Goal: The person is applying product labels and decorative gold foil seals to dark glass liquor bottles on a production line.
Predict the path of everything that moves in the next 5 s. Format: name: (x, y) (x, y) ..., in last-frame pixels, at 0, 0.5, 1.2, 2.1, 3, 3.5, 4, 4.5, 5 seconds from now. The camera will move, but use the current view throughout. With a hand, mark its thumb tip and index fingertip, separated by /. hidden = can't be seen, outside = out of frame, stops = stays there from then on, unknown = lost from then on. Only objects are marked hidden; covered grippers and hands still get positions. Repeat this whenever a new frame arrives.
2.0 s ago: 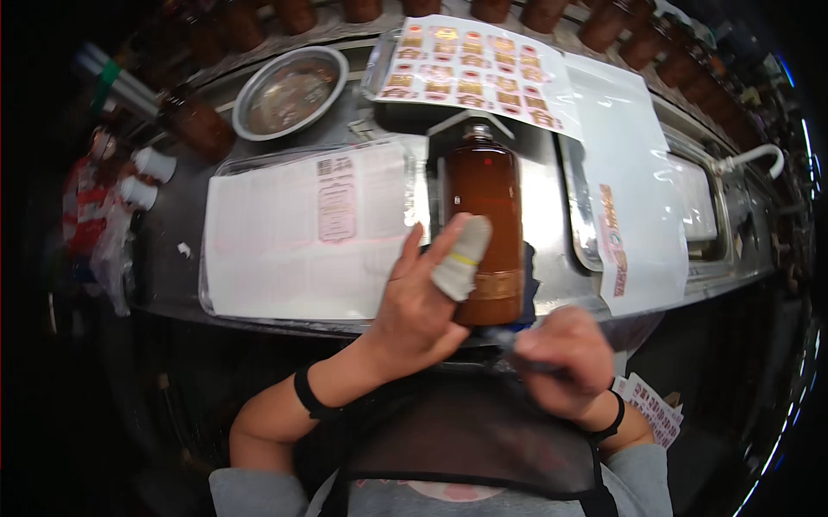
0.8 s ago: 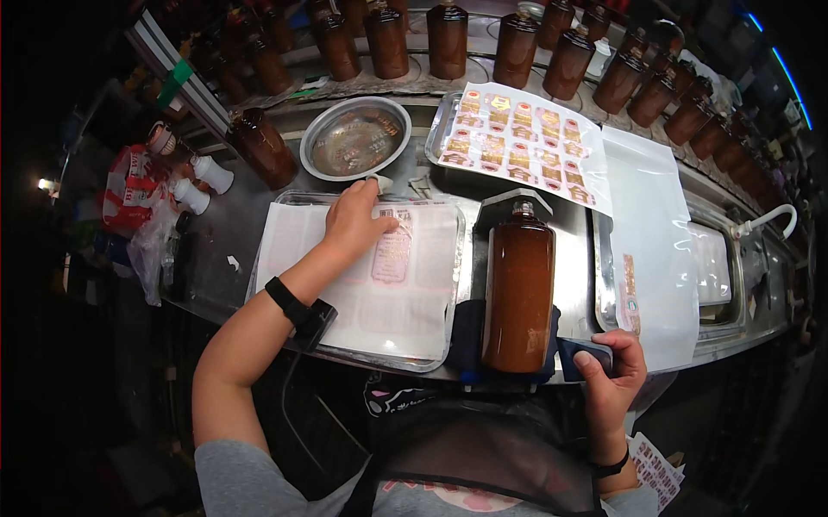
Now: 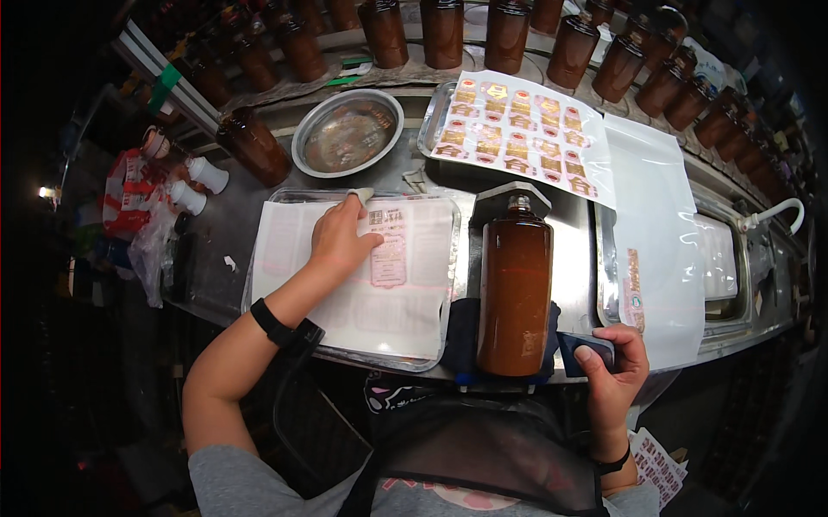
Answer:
gold-lettered label decal: (388, 248) (386, 252) (392, 243) (495, 348) (530, 276) stops
left hand: (377, 238)/(359, 209) (367, 235)/(356, 217) (391, 224)/(372, 200) (467, 362)/(471, 275) (485, 272)/(476, 209) (515, 311)/(512, 237) (510, 310)/(508, 235) (510, 314)/(511, 241) (512, 307)/(516, 240)
right hand: (580, 350)/(598, 338) (577, 349)/(595, 337) (592, 343)/(595, 327) (537, 371)/(562, 306) (540, 329)/(554, 262) (541, 313)/(555, 240) (537, 315)/(543, 249) stops

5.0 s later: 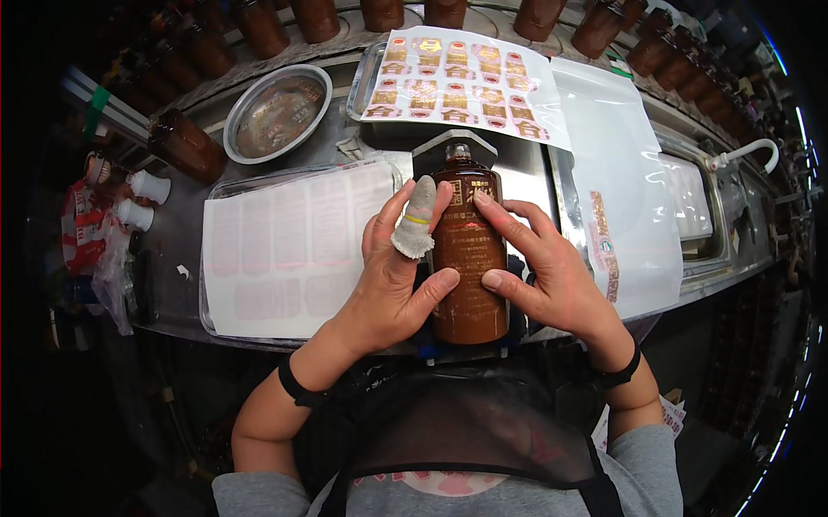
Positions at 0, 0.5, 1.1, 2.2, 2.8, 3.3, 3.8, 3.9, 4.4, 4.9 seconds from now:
dark blue squeegee: hidden hidden hidden hidden hidden hidden (562, 273) (571, 242) (469, 268) (389, 142)
right hand: (489, 279)/(484, 201) (501, 270)/(490, 200) (498, 284)/(488, 205) (505, 281)/(496, 206) (494, 288)/(491, 200) (495, 288)/(494, 198) (556, 217)/(546, 191) (583, 197)/(566, 188) (468, 260)/(464, 228) (390, 161)/(383, 126)

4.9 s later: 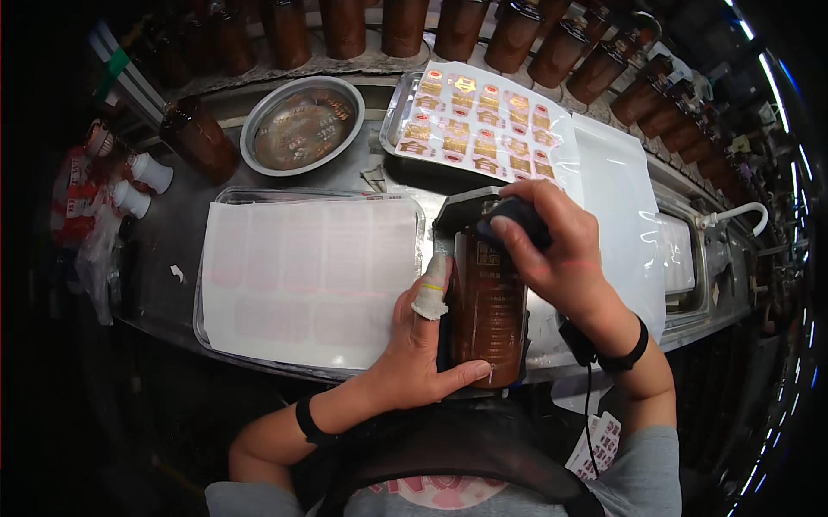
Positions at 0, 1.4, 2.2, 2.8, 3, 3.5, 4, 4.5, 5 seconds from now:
dark blue squeegee: (510, 222) (573, 372) (572, 293) (493, 377) (518, 376) (548, 395) (604, 305) (599, 324) (556, 453)
left hand: (484, 371)/(443, 268) (525, 354)/(502, 281) unknown
right hand: (503, 238)/(511, 208) (570, 369)/(578, 355) (571, 275)/(582, 263) (504, 402)/(495, 391) (528, 393)/(531, 386) (559, 405)/(560, 402) (600, 308)/(604, 299) (602, 323)/(614, 316) (565, 444)/(572, 445)

